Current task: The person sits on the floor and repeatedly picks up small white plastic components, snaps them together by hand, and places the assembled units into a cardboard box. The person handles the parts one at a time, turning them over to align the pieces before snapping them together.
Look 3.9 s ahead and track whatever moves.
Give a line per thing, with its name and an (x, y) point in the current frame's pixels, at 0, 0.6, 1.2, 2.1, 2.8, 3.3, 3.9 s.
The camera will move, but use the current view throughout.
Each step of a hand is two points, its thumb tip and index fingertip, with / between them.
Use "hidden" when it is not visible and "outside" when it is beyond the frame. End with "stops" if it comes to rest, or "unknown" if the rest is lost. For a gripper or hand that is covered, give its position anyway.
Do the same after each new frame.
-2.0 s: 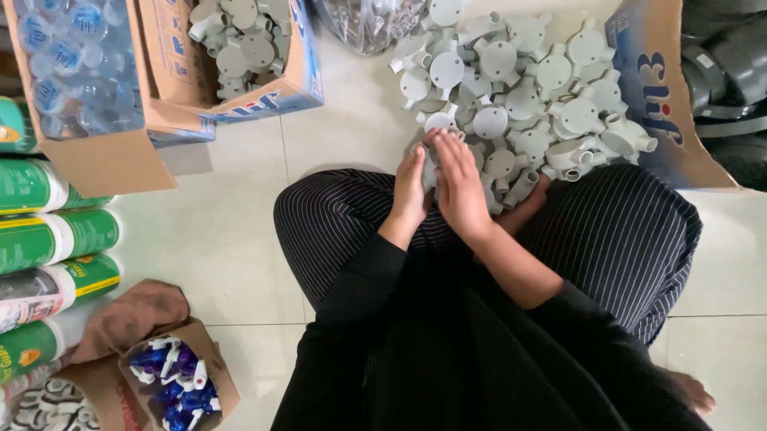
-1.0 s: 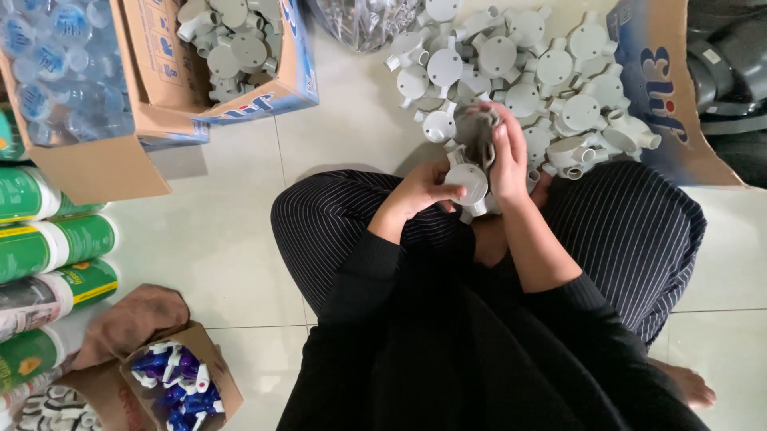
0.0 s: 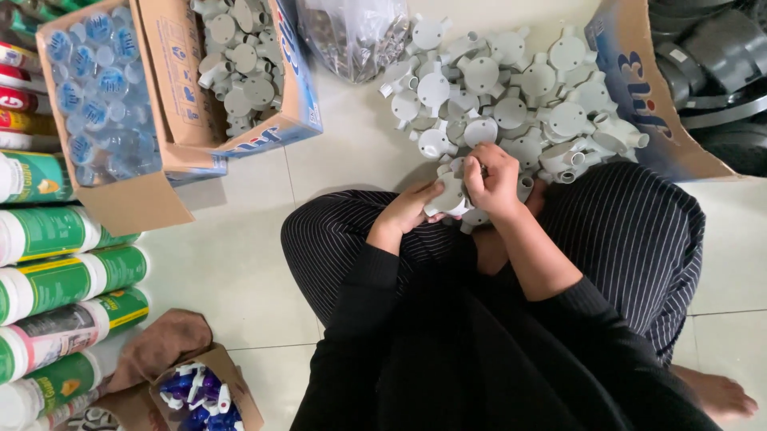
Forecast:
gray wiping cloth: (476, 171) (432, 196) (475, 181) (487, 186) (526, 246) (469, 271) (488, 240)
gray-white round plastic junction box: (448, 193) (441, 214) (447, 188) (460, 199) (474, 244) (449, 267) (456, 250)
left hand: (447, 180)/(455, 189) (448, 191)/(447, 195) (458, 189)/(451, 165) (464, 198)/(461, 190) (467, 238)/(475, 225) (461, 273)/(455, 250) (459, 251)/(446, 212)
right hand: (471, 158)/(466, 170) (433, 193)/(420, 184) (488, 145)/(489, 176) (485, 167)/(481, 175) (557, 235)/(541, 217) (450, 268)/(440, 250) (505, 206)/(476, 212)

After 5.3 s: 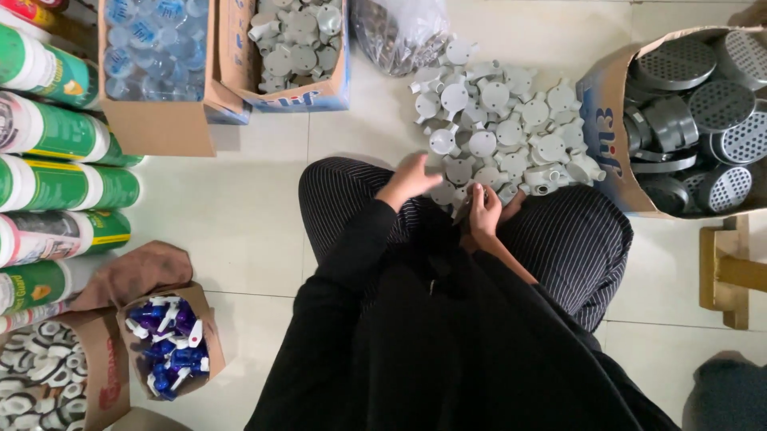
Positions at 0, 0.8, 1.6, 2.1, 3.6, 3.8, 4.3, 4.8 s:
gray wiping cloth: (464, 208) (462, 204) (458, 227) (477, 213) (450, 189) (455, 185) (460, 177) (470, 174)
gray-white round plastic junction box: hidden (450, 206) (444, 210) (456, 212) (433, 202) (436, 203) (320, 50) hidden
left hand: (445, 176)/(429, 155) (457, 213)/(442, 212) (451, 212)/(444, 198) (467, 206)/(455, 188) (427, 175)/(438, 186) (435, 177)/(439, 191) (326, 78)/(321, 71) (418, 107)/(413, 92)
right hand: (478, 184)/(472, 192) (459, 207)/(469, 184) (444, 232)/(460, 204) (473, 206)/(488, 200) (436, 196)/(452, 166) (443, 185)/(453, 181) (477, 154)/(470, 166) (460, 163)/(459, 167)

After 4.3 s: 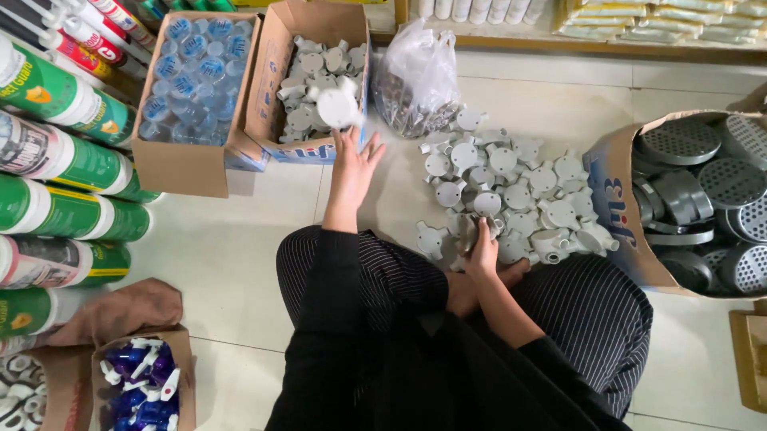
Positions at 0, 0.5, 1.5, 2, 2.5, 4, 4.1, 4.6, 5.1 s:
gray wiping cloth: (466, 237) (477, 235) (486, 229) (455, 232) (470, 228) (447, 225) (443, 227) (433, 249) (441, 233)
gray-white round plastic junction box: (436, 142) (434, 141) (453, 228) (445, 228) (447, 240) (423, 212) (419, 211) (425, 219) (426, 218)
left hand: (340, 130)/(336, 125) (428, 167)/(424, 153) (448, 228)/(438, 222) (438, 213)/(450, 208) (459, 238)/(455, 225) (414, 210)/(414, 202) (415, 207)/(414, 204) (408, 208)/(422, 212) (415, 206)/(417, 206)
right hand: (484, 215)/(477, 226) (466, 223)/(466, 227) (469, 223)/(468, 221) (434, 242)/(467, 210) (470, 221)/(474, 209) (447, 229)/(455, 214) (440, 234)/(448, 215) (423, 255)/(428, 245) (450, 237)/(448, 214)

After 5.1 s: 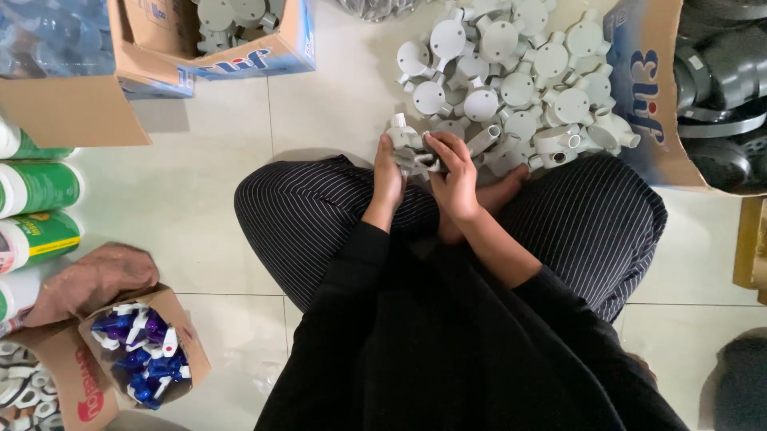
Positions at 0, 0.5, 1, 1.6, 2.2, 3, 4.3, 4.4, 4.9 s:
gray wiping cloth: (423, 160) (434, 176) (434, 151) (439, 151) (469, 131) (462, 127) (440, 147) (447, 145) (436, 138)
gray-white round plastic junction box: (404, 140) (405, 148) (413, 157) (332, 84) outside outside outside outside hidden
gray-white round plastic junction box: hidden hidden hidden (407, 161) (415, 152) (435, 155) (415, 158) (422, 154) (424, 168)
left hand: (388, 129)/(391, 124) (387, 132)/(398, 125) (405, 139)/(413, 130) (293, 75)/(310, 71) (422, 172)/(399, 141) (423, 138)/(416, 123) (393, 129)/(422, 143) (395, 118)/(410, 134) (428, 142)/(435, 144)
right hand: (435, 162)/(429, 135) (437, 177)/(431, 160) (434, 155)/(446, 125) (433, 157)/(435, 140) (455, 130)/(459, 124) (451, 128)/(466, 114) (434, 147)/(442, 145) (439, 145)/(451, 147) (449, 149)/(431, 117)

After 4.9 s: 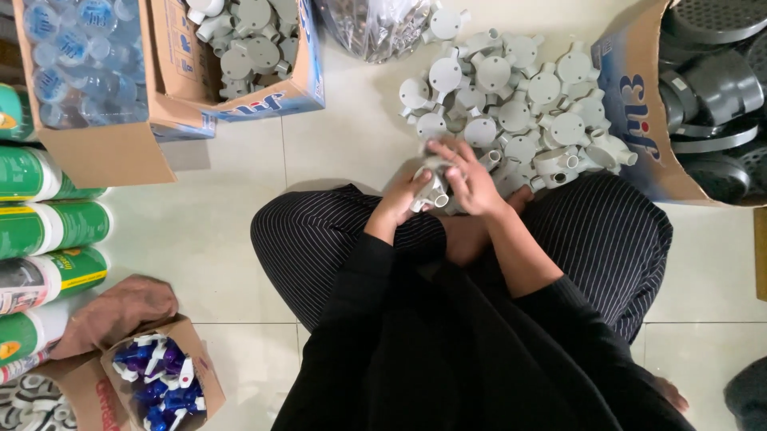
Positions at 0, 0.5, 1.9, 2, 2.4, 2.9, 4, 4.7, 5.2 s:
gray wiping cloth: (439, 162) (471, 157) (477, 153) (481, 146) (479, 147) (428, 158) (432, 167) (429, 171) (430, 157)
gray-white round plastic junction box: (430, 190) (421, 162) outside outside outside hidden hidden hidden hidden
gray-white round plastic junction box: (431, 126) (431, 126) (435, 126) (435, 128) (415, 129) (429, 194) (439, 208) (419, 188) (414, 181)
gray-white round plastic junction box: (413, 93) (413, 93) (413, 93) (401, 87) (388, 81) stops
left hand: (431, 165)/(439, 167) (406, 151)/(406, 154) (443, 147)/(435, 113) (438, 143)/(430, 119) (416, 142)/(410, 129) (428, 181)/(441, 186) (448, 185)/(445, 200) (415, 167)/(426, 156) (444, 182)/(435, 163)
right hand: (451, 171)/(432, 142) (496, 131)/(491, 139) (493, 137)/(477, 139) (508, 131)/(486, 132) (495, 130)/(496, 130) (423, 177)/(423, 149) (438, 175)/(420, 156) (436, 161)/(428, 151) (435, 174)/(439, 141)

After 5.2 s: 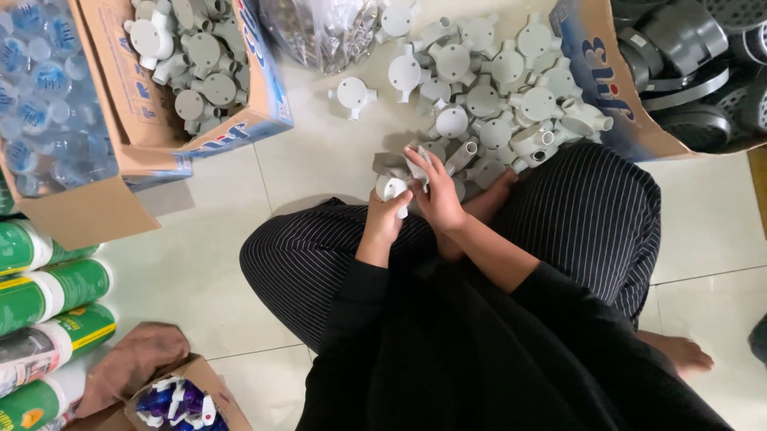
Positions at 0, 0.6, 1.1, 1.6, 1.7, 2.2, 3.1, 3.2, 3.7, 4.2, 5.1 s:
gray wiping cloth: (401, 165) (573, 108) (544, 112) (470, 119) (476, 126) (412, 158) (432, 177) (441, 168) (413, 183) (442, 161) (409, 177)
gray-white round plastic junction box: (392, 190) (206, 66) (151, 41) (151, 41) (151, 41) (151, 41) (151, 41) (151, 41) hidden hidden hidden
gray-white round plastic junction box: hidden (423, 154) (428, 150) (400, 155) (410, 158) (399, 185) (428, 200) (431, 198) (405, 196) (406, 181) (388, 161)
left hand: (419, 188)/(407, 170) (292, 89)/(281, 78) (443, 185)/(439, 158) (411, 163)/(396, 150) (419, 163)/(402, 146) (404, 177)/(396, 180) (418, 184)/(435, 185) (446, 190)/(435, 194) (392, 168)/(396, 162) (392, 167)/(406, 160) (383, 164)/(379, 158)
right hand: (410, 180)/(407, 149) (587, 125)/(581, 97) (542, 124)/(546, 96) (481, 131)/(473, 96) (480, 140)/(466, 107) (396, 220)/(400, 173) (424, 165)/(429, 171) (434, 151)/(436, 163) (406, 183)/(407, 155) (453, 147)/(450, 140) (415, 174)/(414, 145)

